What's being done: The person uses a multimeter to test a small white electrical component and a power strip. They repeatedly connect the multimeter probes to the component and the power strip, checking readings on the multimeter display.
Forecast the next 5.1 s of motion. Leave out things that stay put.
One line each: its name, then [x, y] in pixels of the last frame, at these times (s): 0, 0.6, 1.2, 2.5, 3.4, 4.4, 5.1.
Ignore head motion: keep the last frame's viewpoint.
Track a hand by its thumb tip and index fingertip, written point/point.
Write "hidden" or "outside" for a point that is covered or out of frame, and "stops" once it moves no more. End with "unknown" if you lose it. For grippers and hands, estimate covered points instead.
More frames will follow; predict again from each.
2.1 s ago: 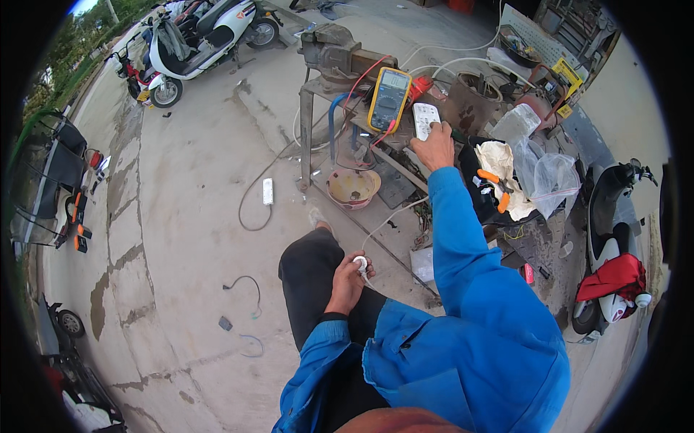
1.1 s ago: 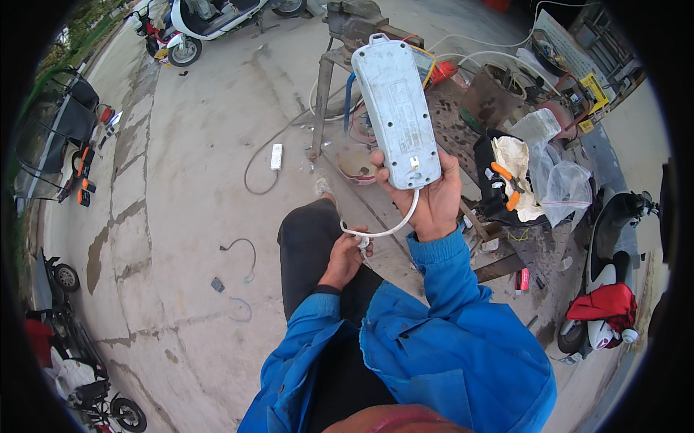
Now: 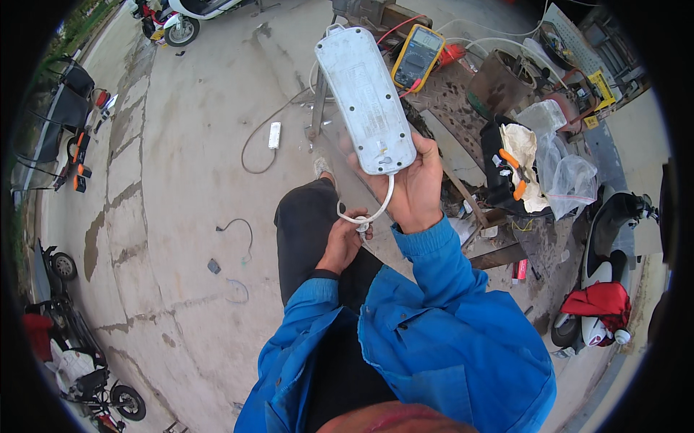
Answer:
white power strip with cord: [365, 100] [355, 103] [346, 106] [344, 107] [343, 108] [296, 139] [294, 142]
right hand: [415, 133]/[373, 109] [407, 133]/[363, 111] [400, 134]/[356, 113] [401, 133]/[352, 117] [399, 135]/[351, 118] [326, 189]/[336, 133] [324, 190]/[332, 133]

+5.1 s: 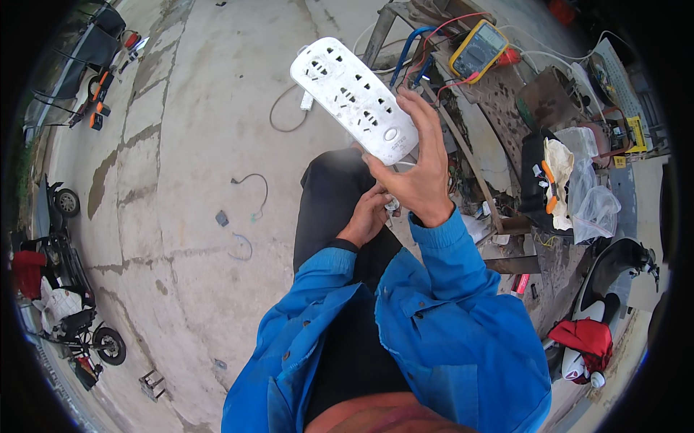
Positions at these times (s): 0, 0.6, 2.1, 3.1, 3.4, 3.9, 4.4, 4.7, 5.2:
white power strip with cord: [355, 100] [336, 124] [395, 197] [450, 132] [370, 112] [285, 220] [291, 227] [294, 233] [286, 245]
left hand: [389, 197]/[399, 185] [388, 194]/[399, 185] [384, 214]/[387, 176] [223, 422]/[198, 414] [213, 289]/[197, 298] [278, 258]/[274, 252] [222, 237]/[215, 237] [258, 227]/[253, 224] [231, 232]/[234, 220]
right hand: [374, 157]/[399, 100] [374, 169]/[378, 110] [388, 195]/[407, 165] [506, 134]/[414, 64] [418, 109]/[341, 41] [284, 197]/[258, 209] [290, 203]/[260, 215] [293, 210]/[263, 221] [285, 223]/[260, 239]

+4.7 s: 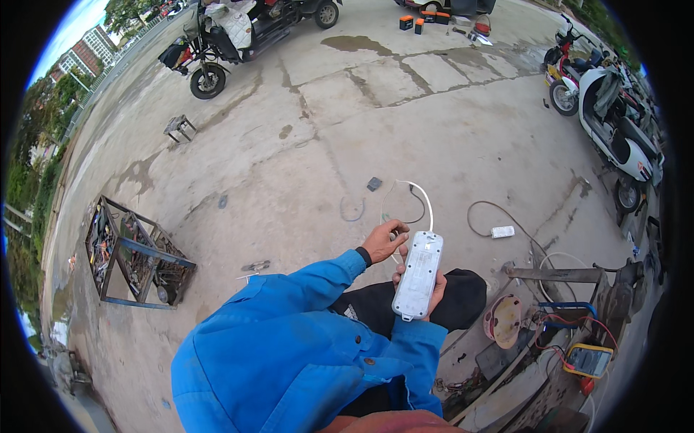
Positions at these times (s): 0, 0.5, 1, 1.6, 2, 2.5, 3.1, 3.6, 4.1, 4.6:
white power strip with cord: [419, 275] [406, 271] [380, 239] [390, 231] [381, 224] [394, 226] [397, 225] [404, 230] [406, 235] [405, 236]
left hand: [406, 237]/[406, 230] [406, 216]/[413, 216] [381, 204]/[378, 187] [380, 238]/[377, 224] [361, 244]/[363, 230] [372, 247]/[375, 230] [376, 249]/[378, 231] [377, 255]/[379, 238] [377, 259]/[381, 239] [376, 263]/[380, 241]
right hand: [440, 270]/[420, 244] [429, 267]/[405, 245] [397, 244]/[378, 231] [395, 244]/[392, 228] [387, 235]/[382, 221] [410, 233]/[397, 221] [413, 235]/[400, 223] [418, 243]/[406, 228] [421, 249]/[406, 236] [418, 249]/[403, 237]

